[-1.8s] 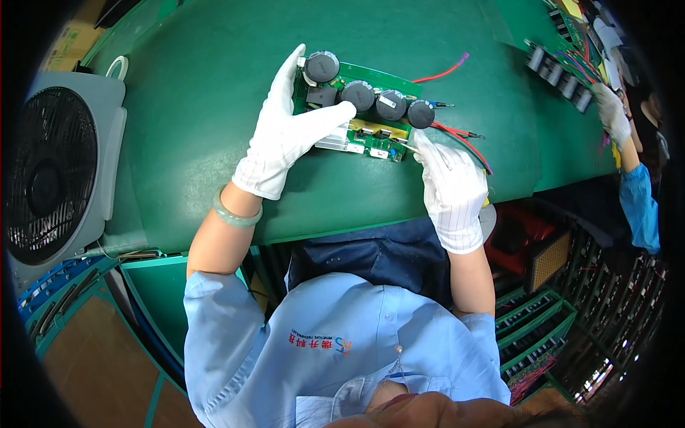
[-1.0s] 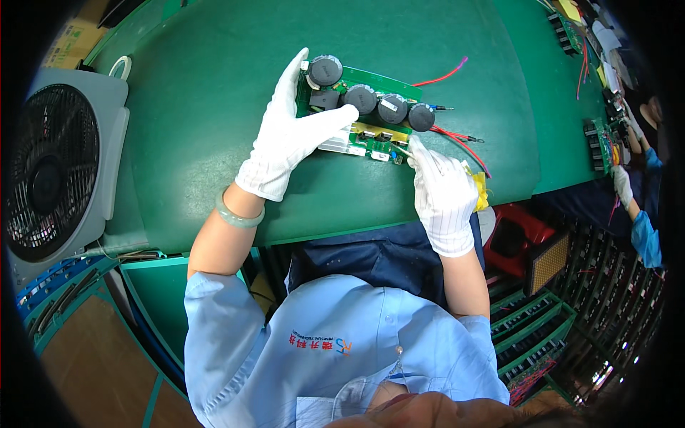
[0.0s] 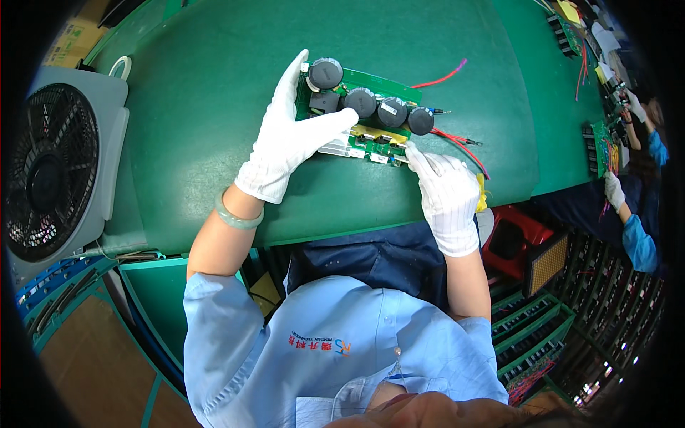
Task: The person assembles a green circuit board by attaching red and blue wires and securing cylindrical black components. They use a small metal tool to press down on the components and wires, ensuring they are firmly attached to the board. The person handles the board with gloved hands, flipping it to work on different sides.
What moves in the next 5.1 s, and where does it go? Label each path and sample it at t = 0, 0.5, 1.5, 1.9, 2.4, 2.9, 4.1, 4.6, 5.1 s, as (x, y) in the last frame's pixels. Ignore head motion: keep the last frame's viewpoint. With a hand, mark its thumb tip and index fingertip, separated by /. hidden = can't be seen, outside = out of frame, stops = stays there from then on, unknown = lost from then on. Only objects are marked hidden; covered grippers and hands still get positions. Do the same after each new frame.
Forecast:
green circuit board with black capacitors and red and blue wires: (360, 117) (360, 118) (356, 128) (440, 156) (370, 110) (348, 91) (319, 85) (303, 75) (275, 54)
small flat metal blade tool with a cream handle: (405, 159) (410, 160) (448, 212) (466, 232) (465, 232) (457, 205) (461, 162) (400, 141) (333, 124)
left hand: (351, 118)/(305, 55) (351, 123)/(305, 54) (344, 149)/(303, 56) (373, 186)/(445, 166) (322, 152)/(349, 148) (327, 117)/(275, 55) (272, 75)/(278, 67) (252, 68)/(262, 63) (217, 81)/(227, 58)
right hand: (429, 175)/(415, 144) (424, 173)/(418, 147) (457, 217)/(460, 194) (468, 238)/(478, 220) (465, 244)/(479, 228) (454, 225)/(457, 209) (450, 159)/(443, 147) (364, 229)/(352, 223) (321, 112)/(307, 117)

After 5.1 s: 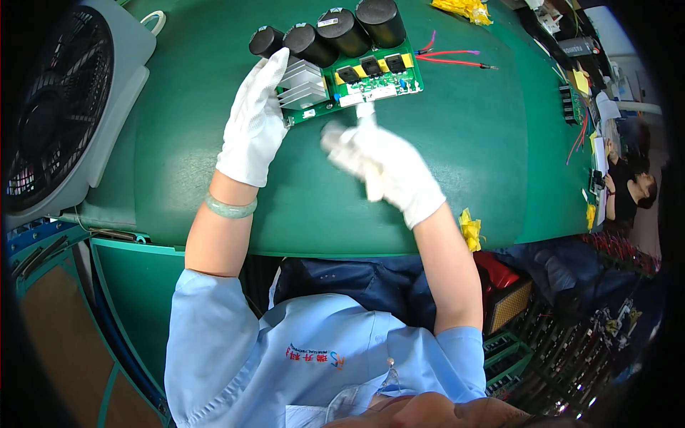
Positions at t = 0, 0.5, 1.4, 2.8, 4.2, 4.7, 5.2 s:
green circuit board with black capacitors and red and blue wires: (340, 66) (380, 148) (383, 155) (388, 156) (389, 156) (395, 161) (414, 184)
small flat metal blade tool with a cream handle: (369, 150) (388, 172) (417, 208) (411, 205) (413, 201) (440, 228) (461, 256)
left hand: (277, 73)/(286, 52) (375, 136)/(345, 90) (372, 160)/(348, 88) (377, 165)/(349, 88) (376, 171)/(354, 88) (384, 186)/(355, 86) (381, 246)/(402, 196)
right hand: (364, 136)/(344, 135) (402, 267)/(395, 246) (432, 223)/(428, 195) (421, 223)/(423, 195) (424, 220)/(426, 197) (435, 231)/(444, 222) (452, 256)/(465, 253)

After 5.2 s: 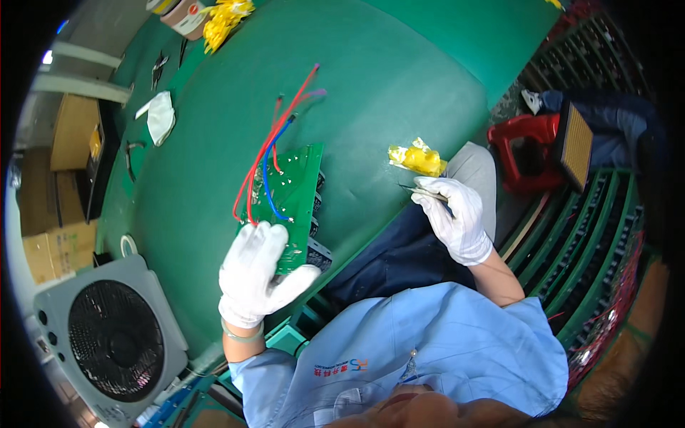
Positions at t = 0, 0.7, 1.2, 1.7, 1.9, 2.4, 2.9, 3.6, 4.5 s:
green circuit board with black capacitors and red and blue wires: (289, 209) (259, 194) (255, 199) (253, 202) (251, 203) (254, 201) (258, 201) stops
small flat metal blade tool with a cream handle: (426, 193) (373, 198) (360, 192) (332, 196) (334, 198) (333, 202) (325, 205) (322, 200) (326, 196)
left hand: (315, 268)/(281, 232) (242, 210)/(206, 191) (249, 213)/(209, 197) (257, 223)/(208, 198) (258, 225)/(206, 198) (252, 224)/(206, 198) (246, 225)/(207, 202) (247, 227)/(206, 199) (255, 218)/(207, 193)
right hand: (418, 200)/(426, 187) (366, 205)/(362, 191) (348, 202)/(342, 179) (346, 204)/(329, 183) (346, 204)/(332, 185) (354, 204)/(330, 186) (343, 210)/(332, 191) (339, 202)/(332, 186) (343, 199)/(328, 185)

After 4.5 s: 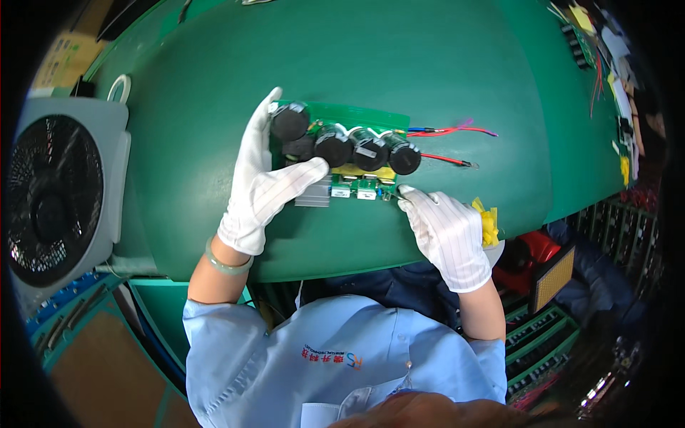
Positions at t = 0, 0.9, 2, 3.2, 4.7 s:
small flat metal blade tool with a cream handle: (398, 196) (414, 201) (389, 185) (400, 190) (393, 199)
left hand: (326, 170)/(277, 96) (272, 104)/(280, 88) (323, 138)/(297, 97) (318, 141)/(292, 97) (312, 144)/(289, 101)
right hand: (410, 210)/(410, 189) (408, 208)/(420, 179) (402, 203)/(389, 182) (417, 206)/(405, 192) (393, 212)/(377, 212)

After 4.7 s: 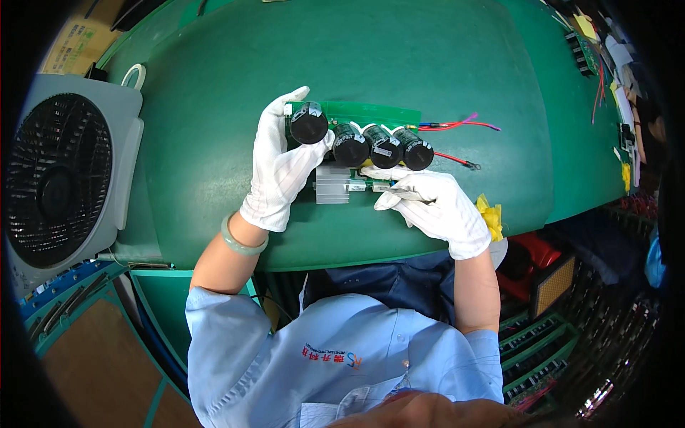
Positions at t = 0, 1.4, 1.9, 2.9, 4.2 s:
small flat metal blade tool with a cream handle: (402, 192) (393, 205) (385, 211) stops
left hand: (327, 135)/(305, 94) (324, 148)/(287, 108) (327, 155)/(288, 110) (331, 161)/(289, 112) (331, 160)/(287, 111)
right hand: (402, 203)/(387, 203) (398, 224)/(410, 205) (387, 230)/(397, 212) stops

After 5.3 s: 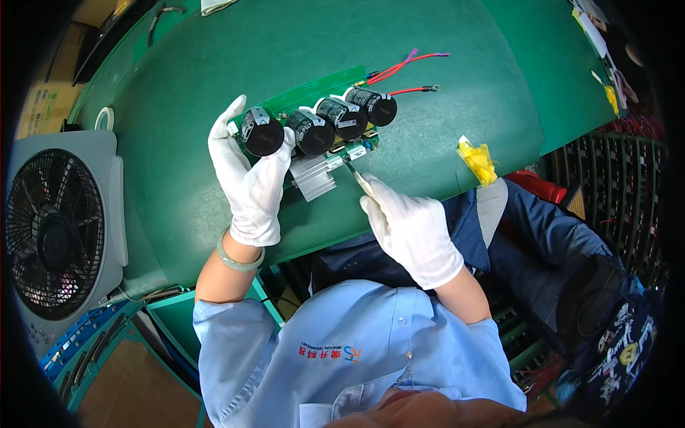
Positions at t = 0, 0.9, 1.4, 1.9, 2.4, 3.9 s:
green circuit board with black capacitors and red and blue wires: (312, 131) (354, 152) (313, 119) (300, 132) (297, 124) (293, 124)
small flat metal blade tool with a cream handle: (363, 183) (416, 167) (399, 156) (390, 150) (402, 157) (397, 156)
left hand: (289, 134)/(242, 103) (310, 167)/(321, 133) (272, 113)/(262, 79) (293, 101)/(301, 77) (275, 111)/(281, 86) (263, 104)/(274, 85)
right hand: (370, 201)/(372, 179) (412, 186)/(409, 168) (397, 178)/(394, 151) (389, 174)/(387, 151) (395, 178)/(403, 154) (394, 180)/(400, 155)

